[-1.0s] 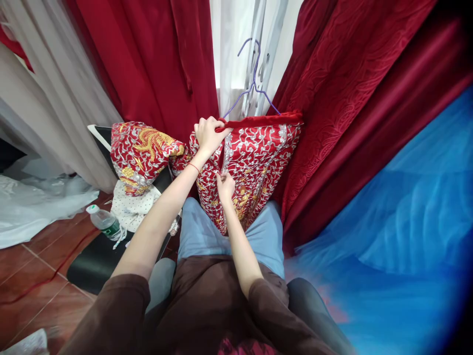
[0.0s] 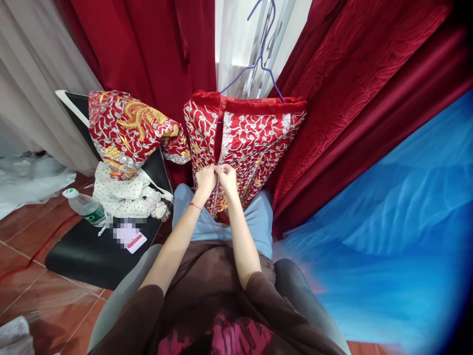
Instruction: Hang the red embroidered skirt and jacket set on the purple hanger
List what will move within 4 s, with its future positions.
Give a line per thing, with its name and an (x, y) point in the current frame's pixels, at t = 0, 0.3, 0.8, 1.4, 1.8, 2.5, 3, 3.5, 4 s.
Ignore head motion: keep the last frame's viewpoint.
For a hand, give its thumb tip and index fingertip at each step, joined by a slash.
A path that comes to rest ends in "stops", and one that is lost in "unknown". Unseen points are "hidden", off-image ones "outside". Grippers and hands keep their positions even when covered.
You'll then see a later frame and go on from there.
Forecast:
red embroidered skirt: (240, 146) (242, 145) (243, 147) (237, 150) (241, 139) stops
left hand: (215, 168)/(214, 170) (214, 172)/(215, 171) (219, 172)/(215, 172) (218, 163)/(216, 168) (221, 92)/(216, 92) (216, 140)/(222, 134) (219, 153)/(225, 148) (225, 155)/(225, 150) (214, 152)/(219, 154)
right hand: (215, 166)/(217, 170) (216, 164)/(218, 169) (219, 126)/(221, 136) (222, 110)/(223, 116) (229, 101)/(228, 87) (229, 132)/(225, 128) (231, 158)/(225, 151) (226, 158)/(225, 156) (223, 161)/(223, 166)

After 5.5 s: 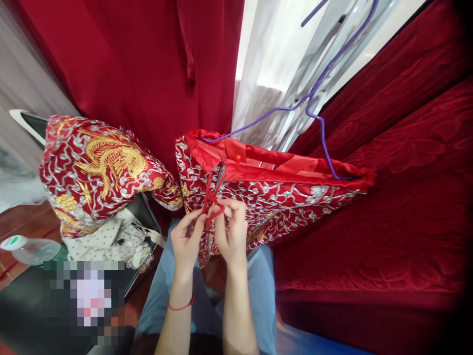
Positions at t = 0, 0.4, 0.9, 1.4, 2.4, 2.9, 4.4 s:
left hand: (204, 216)/(204, 211) (204, 219)/(204, 216) (199, 215)/(201, 220) (208, 213)/(208, 214) (216, 184)/(215, 184) (217, 167)/(215, 162) (199, 160)/(207, 163)
right hand: (217, 209)/(216, 203) (211, 213)/(209, 198) (224, 211)/(221, 212) (237, 213)/(241, 200) (245, 176)/(238, 172) (234, 179)/(244, 165) (239, 166)/(222, 158)

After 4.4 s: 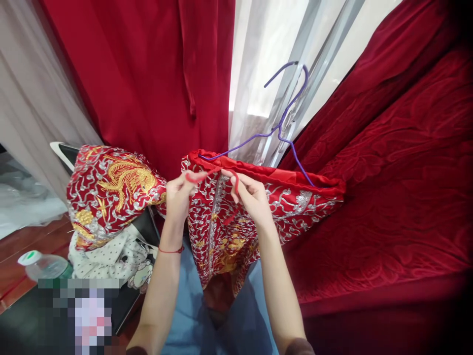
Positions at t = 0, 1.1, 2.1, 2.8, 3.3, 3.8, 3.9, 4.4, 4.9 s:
left hand: (200, 175)/(206, 178) (203, 165)/(204, 171) (219, 178)/(212, 167) (199, 176)/(198, 178) (211, 183)/(216, 181) (207, 180)/(210, 179) (206, 181)/(210, 179) (204, 178)/(204, 180) (200, 167)/(198, 175)
right hand: (230, 179)/(218, 173) (244, 169)/(240, 170) (223, 180)/(227, 179) (244, 177)/(241, 179) (234, 188)/(235, 199) (215, 180)/(212, 183) (213, 182)/(210, 181) (229, 176)/(229, 180) (241, 176)/(235, 173)

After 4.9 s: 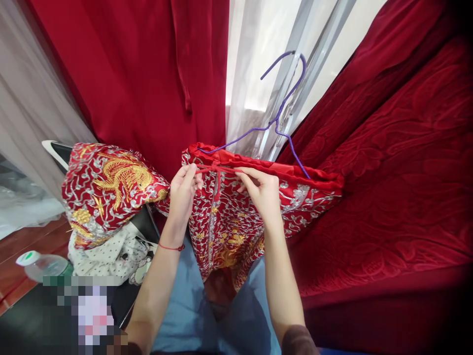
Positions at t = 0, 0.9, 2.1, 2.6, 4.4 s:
red embroidered skirt: (242, 212) (247, 211) (247, 211) (250, 210) (260, 211)
left hand: (197, 163)/(196, 171) (203, 162)/(198, 148) (200, 156)/(200, 143) (128, 214)/(119, 193) unknown
right hand: (239, 172)/(233, 169) (261, 173)/(258, 168) (320, 179)/(323, 179) (226, 203)/(224, 198) (197, 152)/(203, 143)

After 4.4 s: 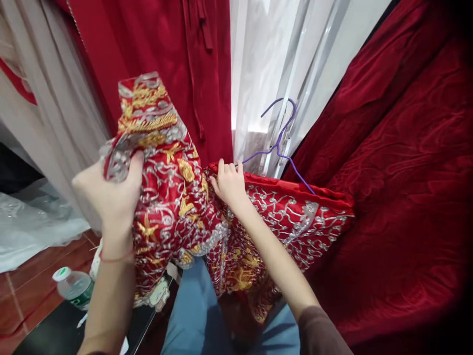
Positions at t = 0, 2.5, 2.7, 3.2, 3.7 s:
red embroidered skirt: (270, 227) (256, 245) stops
red jacket with gold embroidery: hidden (259, 178) (261, 178) (259, 177) (254, 170)
right hand: (210, 174)/(214, 166) (268, 179)/(276, 186) (267, 181)/(278, 185) (267, 180)/(277, 185) (267, 179)/(272, 179)

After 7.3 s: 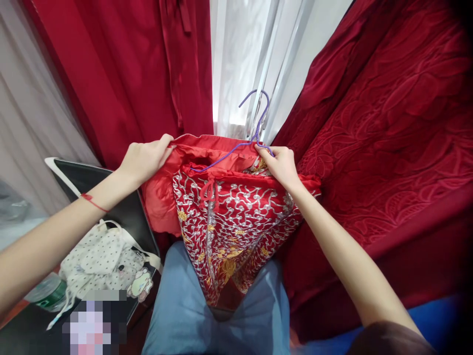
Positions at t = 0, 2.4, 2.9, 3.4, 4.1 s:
red jacket with gold embroidery: (174, 177) (198, 220) stops
left hand: (172, 147)/(170, 141) (258, 147)/(249, 149) (252, 150)/(246, 149) stops

